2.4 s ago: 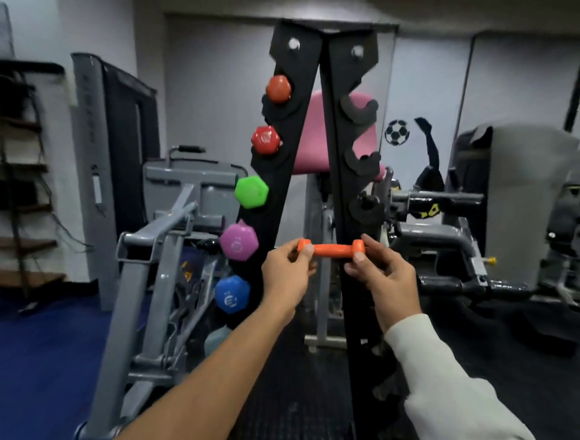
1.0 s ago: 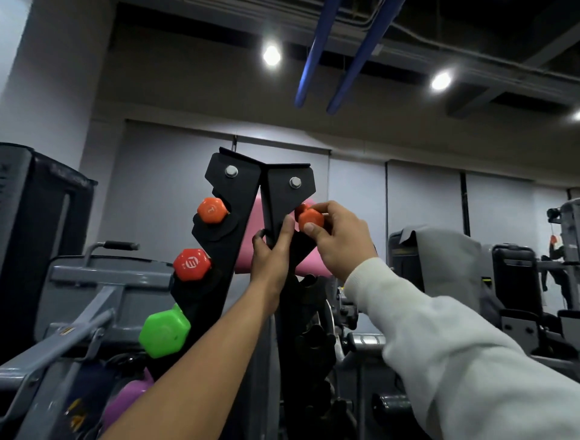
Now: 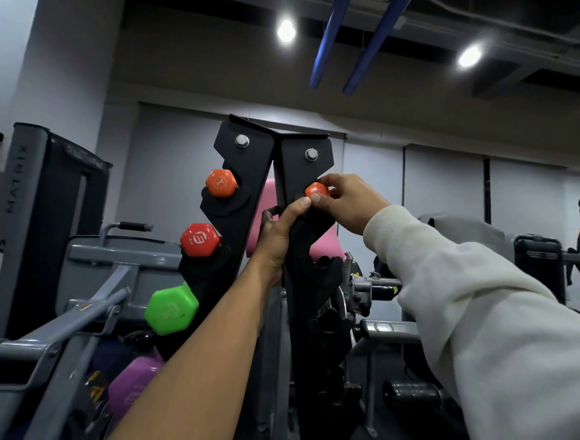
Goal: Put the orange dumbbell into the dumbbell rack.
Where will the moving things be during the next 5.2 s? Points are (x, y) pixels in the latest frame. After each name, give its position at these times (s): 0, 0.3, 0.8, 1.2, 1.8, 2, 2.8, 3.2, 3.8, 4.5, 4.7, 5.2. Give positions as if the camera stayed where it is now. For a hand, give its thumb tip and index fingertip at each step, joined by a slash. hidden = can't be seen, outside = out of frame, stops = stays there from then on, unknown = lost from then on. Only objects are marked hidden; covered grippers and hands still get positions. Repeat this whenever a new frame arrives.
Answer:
left hand: (310, 203)/(299, 205) (310, 204)/(300, 206) (308, 207)/(300, 206) (309, 205)/(296, 205) (307, 206)/(295, 207) (307, 206)/(295, 206) (309, 206)/(298, 206) (307, 209)/(303, 207) (306, 210)/(310, 207) (305, 211)/(283, 183) (304, 212)/(281, 178) (323, 208)/(308, 172)
right hand: (312, 195)/(315, 184) (313, 196)/(317, 184) (310, 198)/(311, 188) (321, 202)/(316, 194) (317, 194)/(315, 185) (315, 194)/(313, 187) (322, 199)/(318, 189) (325, 195)/(322, 188) (316, 207)/(319, 186) (328, 209)/(321, 180) (325, 210)/(326, 179) (340, 198)/(315, 211)

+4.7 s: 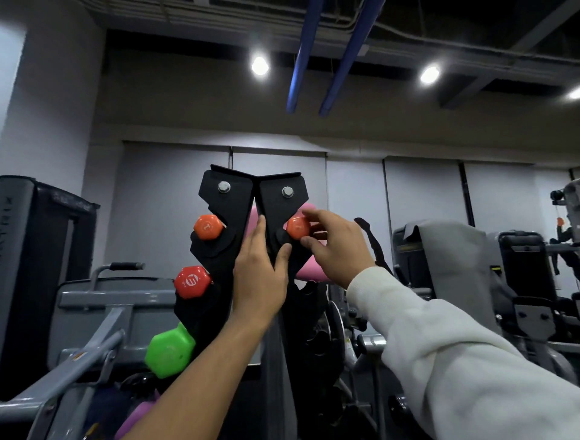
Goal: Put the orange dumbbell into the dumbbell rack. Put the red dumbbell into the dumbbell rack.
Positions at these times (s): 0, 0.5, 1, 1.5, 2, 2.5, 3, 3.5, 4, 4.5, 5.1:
left hand: (286, 244)/(262, 215) (303, 239)/(286, 208) (305, 239)/(290, 214) (302, 242)/(286, 216) (300, 246)/(285, 216) (295, 257)/(283, 223) (292, 270)/(280, 231) (256, 430)/(261, 360) outside outside unknown
right hand: (304, 240)/(303, 213) (318, 226)/(297, 240) (297, 244)/(292, 243) (298, 240)/(292, 247) (306, 242)/(295, 247) (321, 251)/(322, 236) (318, 268)/(313, 241) (300, 403)/(297, 359) outside outside unknown

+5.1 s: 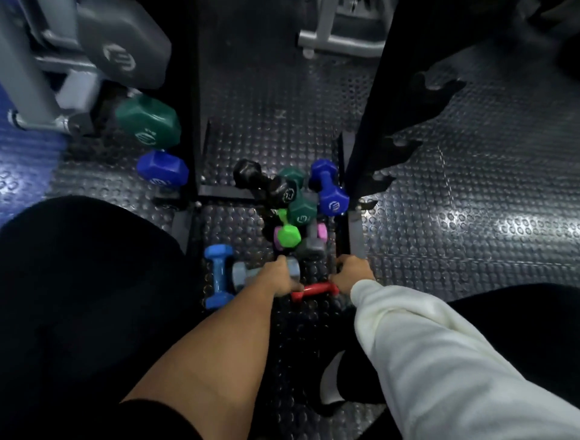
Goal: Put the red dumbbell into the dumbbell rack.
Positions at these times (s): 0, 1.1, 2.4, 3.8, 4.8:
red dumbbell: (314, 289) (311, 291) outside hidden hidden
left hand: (302, 287)/(283, 269) (303, 296)/(292, 290) outside unknown
right hand: (333, 275)/(332, 270) (329, 285)/(328, 279) outside unknown

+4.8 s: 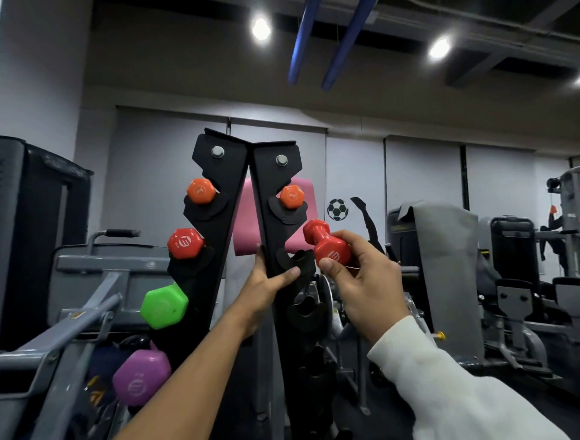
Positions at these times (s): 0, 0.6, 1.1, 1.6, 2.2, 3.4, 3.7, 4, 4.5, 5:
red dumbbell: (327, 245) (301, 251) (307, 243) (306, 243) (300, 246) stops
left hand: (302, 270)/(283, 243) (272, 254)/(262, 239) (270, 254)/(262, 239) (270, 257)/(261, 242) (279, 236)/(282, 238) (283, 288)/(266, 258) (283, 287)/(267, 258) (283, 291)/(266, 259) (280, 304)/(272, 269) (279, 308)/(271, 267)
right hand: (322, 261)/(331, 235) (296, 262)/(303, 238) (300, 250)/(309, 230) (301, 247)/(311, 229) (295, 252)/(306, 230) (311, 264)/(291, 228) (304, 260)/(299, 226) (300, 259)/(298, 226) (306, 263)/(296, 241) (307, 268)/(295, 241)

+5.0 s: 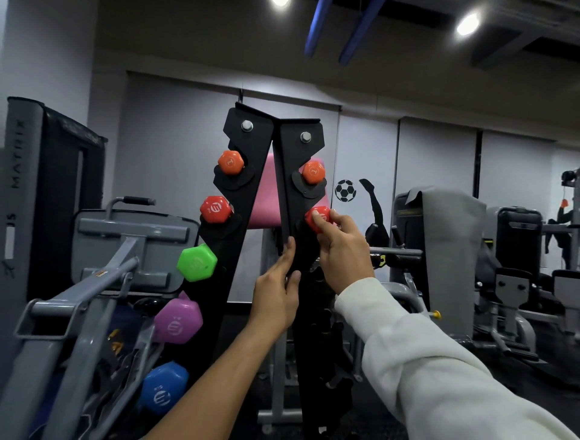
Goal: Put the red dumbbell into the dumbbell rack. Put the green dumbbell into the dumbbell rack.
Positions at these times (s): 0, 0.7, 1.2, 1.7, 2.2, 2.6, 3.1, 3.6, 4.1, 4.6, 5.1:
left hand: (296, 272)/(292, 236) (271, 343)/(270, 301) outside outside outside outside outside outside outside outside outside
right hand: (324, 239)/(315, 213) (314, 327)/(309, 296) outside outside outside outside outside outside outside outside outside

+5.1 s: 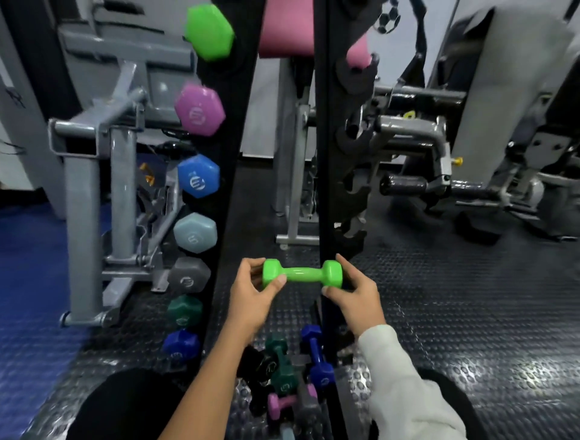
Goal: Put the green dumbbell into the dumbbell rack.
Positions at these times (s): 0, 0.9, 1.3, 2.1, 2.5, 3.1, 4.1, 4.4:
bright green dumbbell: (303, 274) (375, 84) (386, 39) (366, 51) (372, 55) (373, 57) (378, 34) (372, 35)
left hand: (284, 278)/(269, 264) (348, 104)/(325, 79) (352, 86)/(336, 45) (367, 80)/(360, 31) (360, 78)/(365, 36) (362, 78)/(366, 37) (329, 17)/(325, 36) (348, 13)/(339, 30)
right hand: (325, 292)/(334, 256) (393, 112)/(421, 68) (408, 52)/(426, 16) (375, 57)/(374, 32) (357, 68)/(357, 46) (360, 69)/(356, 56) (379, 39)/(378, 25) (355, 51)/(374, 30)

